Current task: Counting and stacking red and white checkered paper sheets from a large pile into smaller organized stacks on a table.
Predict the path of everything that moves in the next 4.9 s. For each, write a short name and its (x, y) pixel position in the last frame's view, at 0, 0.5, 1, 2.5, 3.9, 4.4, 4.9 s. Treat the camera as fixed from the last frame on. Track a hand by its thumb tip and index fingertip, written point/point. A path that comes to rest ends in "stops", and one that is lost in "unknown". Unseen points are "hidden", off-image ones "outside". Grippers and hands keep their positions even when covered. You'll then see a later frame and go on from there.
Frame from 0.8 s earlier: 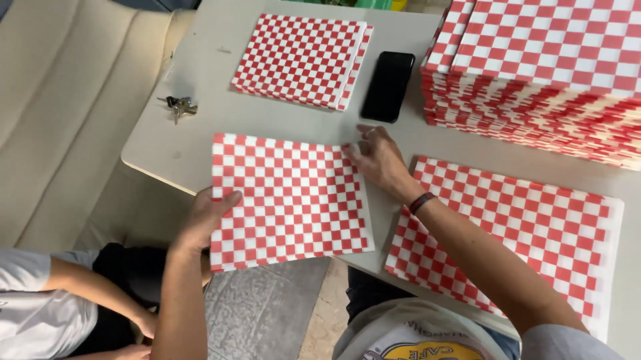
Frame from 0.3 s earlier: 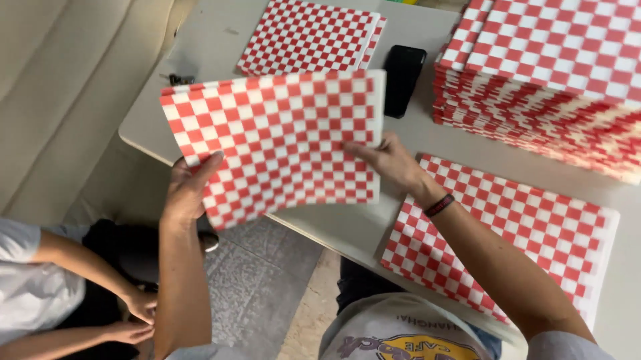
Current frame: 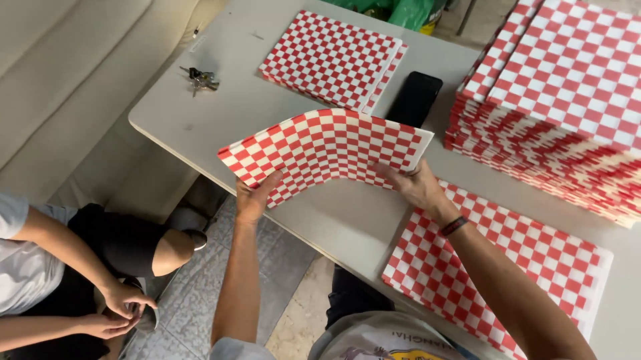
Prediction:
bundle of red and white checkered paper sheets: (325, 148) (323, 146) (492, 264) (482, 268) stops
left hand: (286, 177)/(274, 162) (277, 177)/(267, 160) (395, 246)/(386, 246) (559, 260)/(570, 246) unknown
right hand: (374, 167)/(370, 157) (379, 159)/(388, 171) (546, 298)/(534, 306) unknown

